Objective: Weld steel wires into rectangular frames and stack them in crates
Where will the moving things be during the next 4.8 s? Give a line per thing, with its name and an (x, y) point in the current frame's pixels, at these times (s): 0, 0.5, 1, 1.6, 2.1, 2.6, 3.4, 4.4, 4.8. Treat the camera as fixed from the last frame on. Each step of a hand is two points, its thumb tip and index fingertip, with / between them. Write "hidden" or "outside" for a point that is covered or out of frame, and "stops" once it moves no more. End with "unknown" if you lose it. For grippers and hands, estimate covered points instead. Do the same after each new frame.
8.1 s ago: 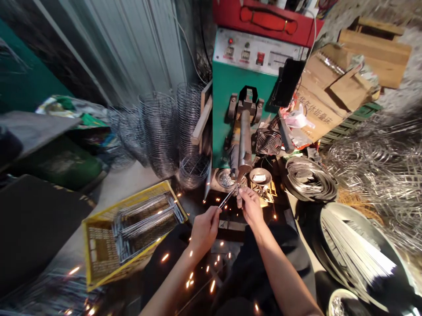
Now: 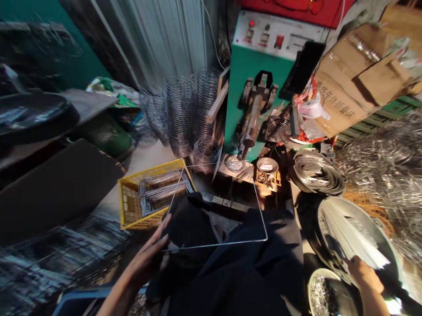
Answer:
rectangular wire frame: (216, 207) (227, 207) (249, 209) (249, 207) (250, 207) (249, 208) (248, 208) (246, 209) (242, 213)
straight steel wire rod: hidden hidden (263, 208) (252, 204) (254, 204) (254, 205) (253, 205) (258, 202) (253, 213)
left hand: (171, 235)/(170, 216) (185, 237)/(183, 218) (209, 238)/(205, 218) (210, 237)/(209, 217) (211, 236)/(208, 215) (210, 236)/(206, 216) (209, 236)/(205, 215) (207, 237)/(205, 218) (202, 242)/(201, 220)

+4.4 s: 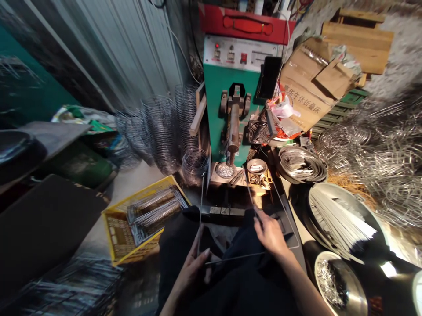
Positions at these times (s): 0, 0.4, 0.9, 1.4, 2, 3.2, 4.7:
rectangular wire frame: (243, 211) (239, 215) (238, 218) (237, 216) (237, 211) stops
straight steel wire rod: (252, 202) (249, 213) (240, 219) (239, 217) (238, 214) stops
left hand: (209, 247)/(204, 230) (204, 253)/(201, 233) (201, 258)/(200, 236) (199, 260)/(196, 236) (202, 258)/(192, 235) (200, 259)/(192, 235) unknown
right hand: (257, 219)/(252, 206) (255, 242)/(250, 223) (251, 266)/(238, 235) (249, 266)/(237, 234) (248, 263)/(236, 233) stops

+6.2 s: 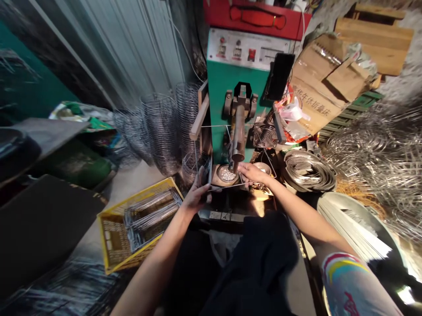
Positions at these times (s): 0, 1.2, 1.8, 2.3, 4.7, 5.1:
rectangular wire frame: (234, 156) (227, 153) (227, 151) (225, 153) (240, 203) (238, 197)
straight steel wire rod: (233, 156) (227, 151) (226, 151) (225, 152) hidden hidden
left hand: (212, 185)/(206, 169) (205, 175)/(196, 162) (204, 175)/(198, 161) (202, 180)/(193, 166) (227, 204)/(226, 208) (229, 199)/(229, 204)
right hand: (234, 169)/(239, 173) (232, 166)/(235, 169) (236, 160)/(238, 162) (261, 159)/(261, 165) unknown

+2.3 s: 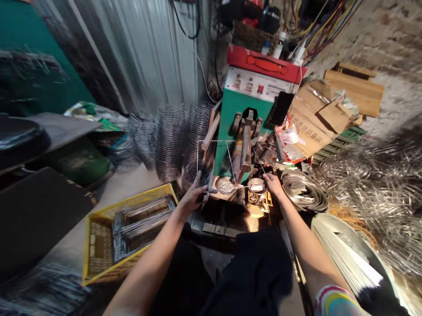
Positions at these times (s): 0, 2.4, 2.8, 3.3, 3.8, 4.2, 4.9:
rectangular wire frame: (231, 164) (242, 211) (239, 205) (242, 206) (233, 203) (231, 197) (232, 191)
small metal pin: hidden hidden (291, 223) (253, 210) (239, 198) (236, 194) (238, 190)
left hand: (209, 186)/(201, 173) (230, 210)/(229, 215) (232, 206)/(231, 212) (235, 211)/(235, 216) (224, 217)/(226, 220) (221, 214)/(224, 217) (222, 209)/(226, 209)

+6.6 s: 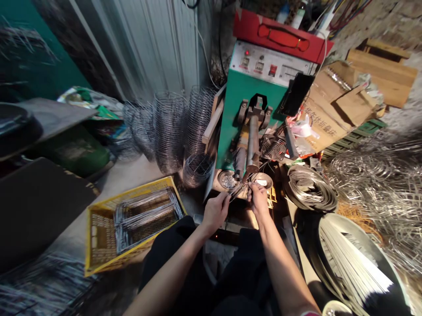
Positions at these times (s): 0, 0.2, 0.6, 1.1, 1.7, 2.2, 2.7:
rectangular wire frame: (240, 188) (242, 186) (239, 185) (182, 213) (51, 211) (84, 231) (108, 229)
left hand: (229, 196)/(232, 201) (228, 195)/(229, 199) (226, 193)/(227, 199) (169, 228)/(173, 229) (46, 240)/(49, 246) (78, 230)/(83, 236) (122, 263)/(119, 265)
right hand: (249, 183)/(251, 190) (248, 183)/(251, 190) (271, 215)/(271, 224) (278, 234)/(276, 231) (275, 232)/(278, 231) (265, 225)/(269, 227) (263, 223)/(266, 225)

